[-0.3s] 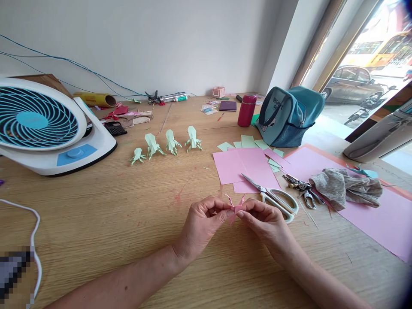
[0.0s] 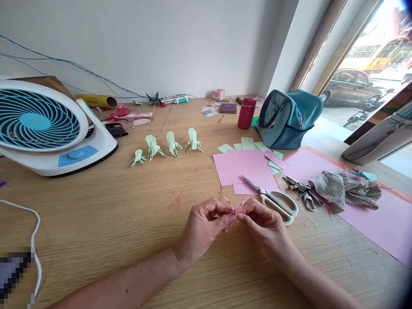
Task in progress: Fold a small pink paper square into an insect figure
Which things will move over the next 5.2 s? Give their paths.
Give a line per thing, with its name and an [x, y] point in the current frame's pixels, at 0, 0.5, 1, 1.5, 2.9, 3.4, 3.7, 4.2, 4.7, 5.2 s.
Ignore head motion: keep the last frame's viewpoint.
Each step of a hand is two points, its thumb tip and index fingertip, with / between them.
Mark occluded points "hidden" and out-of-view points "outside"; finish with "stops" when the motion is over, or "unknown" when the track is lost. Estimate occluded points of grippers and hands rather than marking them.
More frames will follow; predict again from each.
pink origami insect: [236, 211] [235, 213] [236, 215] [234, 213] [240, 228] [231, 218] [232, 215] [226, 213] [230, 218] [231, 219]
left hand: [240, 216]/[235, 219] [239, 217]/[234, 220] [238, 217]/[235, 223] [241, 214]/[234, 223] [244, 225]/[237, 238] [237, 211]/[229, 216] [238, 213]/[232, 214] [235, 207]/[227, 213] [240, 214]/[233, 221] [244, 218]/[234, 226]
right hand: [236, 215]/[238, 221] [236, 215]/[240, 219] [237, 221]/[241, 226] [234, 221]/[238, 226] [239, 230]/[241, 232] [233, 227]/[240, 225] [232, 221]/[238, 223] [239, 219]/[237, 218] [244, 227]/[233, 226] [245, 228]/[236, 226]

